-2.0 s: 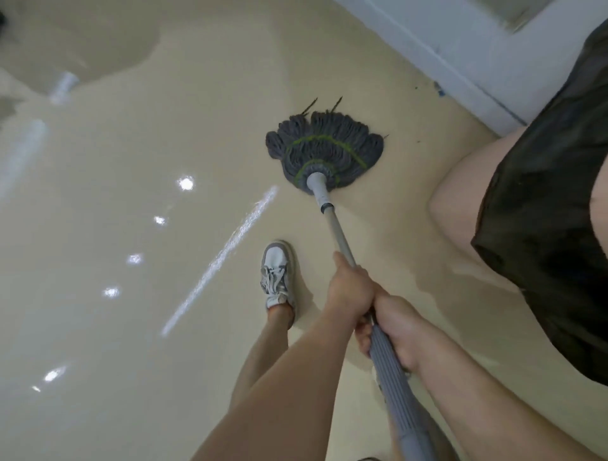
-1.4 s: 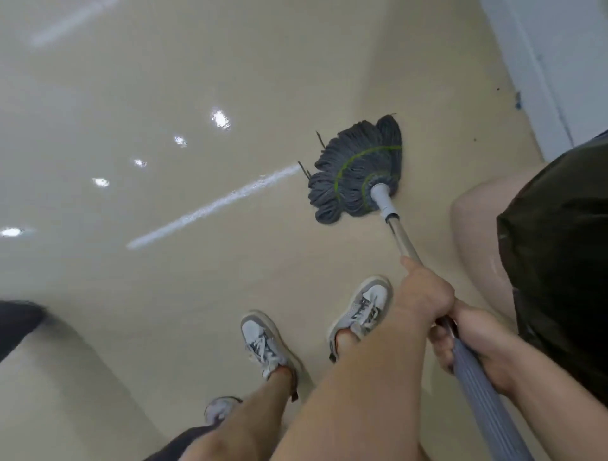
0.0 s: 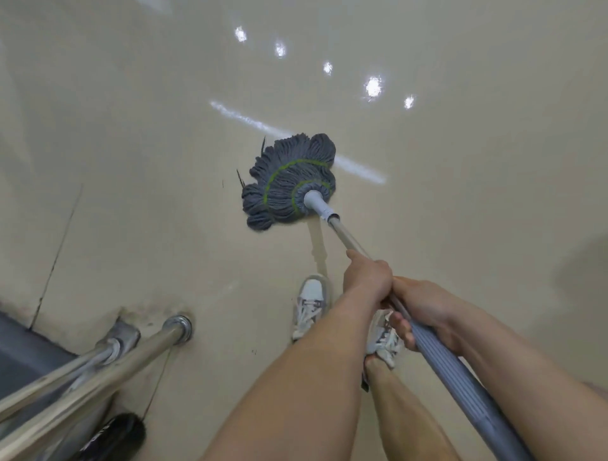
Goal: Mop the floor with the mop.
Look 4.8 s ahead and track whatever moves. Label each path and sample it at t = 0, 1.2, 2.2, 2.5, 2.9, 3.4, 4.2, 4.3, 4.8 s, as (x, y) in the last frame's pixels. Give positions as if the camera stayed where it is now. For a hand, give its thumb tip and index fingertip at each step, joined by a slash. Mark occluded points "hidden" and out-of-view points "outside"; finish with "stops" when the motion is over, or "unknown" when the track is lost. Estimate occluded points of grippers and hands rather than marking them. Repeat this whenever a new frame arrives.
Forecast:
gray string mop: (344, 235) (79, 192) (346, 256) (258, 302) (192, 362) (382, 415) outside outside outside
left hand: (376, 262)/(350, 251) (114, 197)/(123, 199) (383, 281)/(354, 264) (285, 322)/(282, 315) (220, 374)/(224, 373) (407, 442)/(375, 402) outside outside outside
right hand: (380, 283)/(379, 309) (103, 196)/(111, 216) (377, 308)/(382, 337) (277, 353)/(271, 382) (224, 408)/(216, 429) outside outside outside outside

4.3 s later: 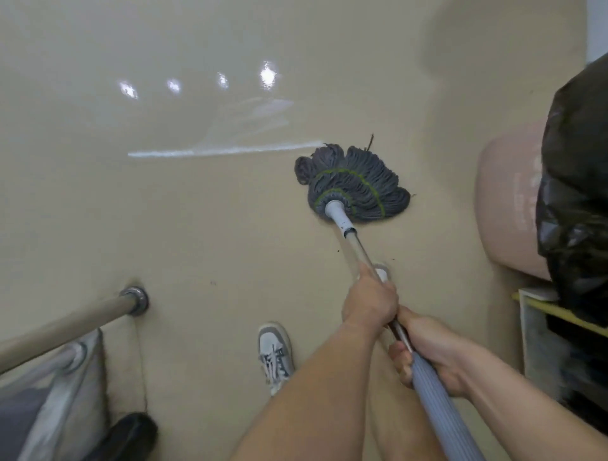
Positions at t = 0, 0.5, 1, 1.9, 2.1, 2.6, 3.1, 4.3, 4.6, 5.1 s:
gray string mop: (358, 249) (175, 338) (295, 326) (400, 394) (295, 417) outside outside outside outside outside
left hand: (385, 280)/(366, 266) (206, 349)/(209, 350) (331, 339)/(312, 332) (427, 418)/(408, 395) (320, 436)/(311, 419) outside/(250, 457) outside/(457, 454) outside outside outside
right hand: (386, 302)/(393, 336) (203, 378)/(200, 409) (340, 370)/(338, 393) outside outside outside outside outside outside outside

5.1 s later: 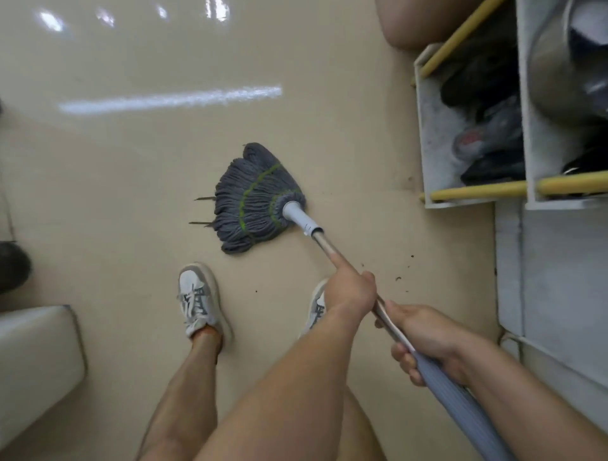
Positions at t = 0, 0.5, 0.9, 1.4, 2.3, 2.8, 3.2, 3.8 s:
gray string mop: (328, 247) (404, 297) (192, 307) (114, 363) (78, 192) outside (153, 32) (227, 243)
left hand: (362, 272)/(334, 257) (422, 334)/(400, 297) (225, 330)/(216, 312) (158, 364)/(152, 356) (111, 214)/(135, 220) (24, 83)/(8, 81) (197, 79)/(206, 91) (248, 294)/(247, 283)
right hand: (378, 300)/(376, 333) (427, 370)/(421, 405) (203, 372)/(199, 417) (149, 406)/(144, 446) (102, 223)/(92, 248) (4, 80)/outside (133, 54)/(150, 79) (233, 312)/(226, 341)

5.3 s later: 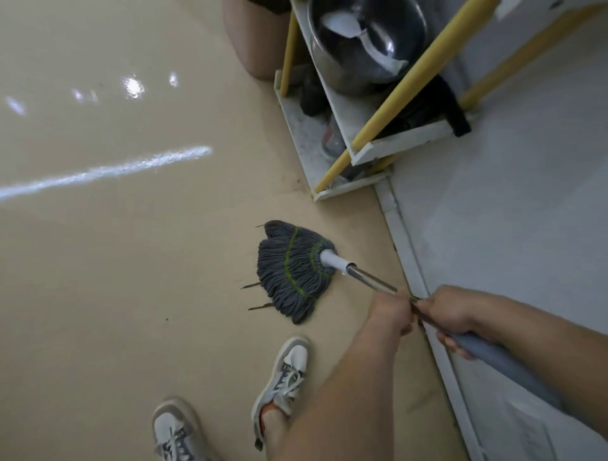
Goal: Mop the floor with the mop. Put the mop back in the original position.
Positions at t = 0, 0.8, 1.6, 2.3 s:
gray string mop: (371, 280) (432, 238) hidden hidden
left hand: (402, 294)/(409, 304) (524, 276)/(521, 245) outside unknown
right hand: (413, 301)/(435, 330) (540, 265)/(524, 255) unknown

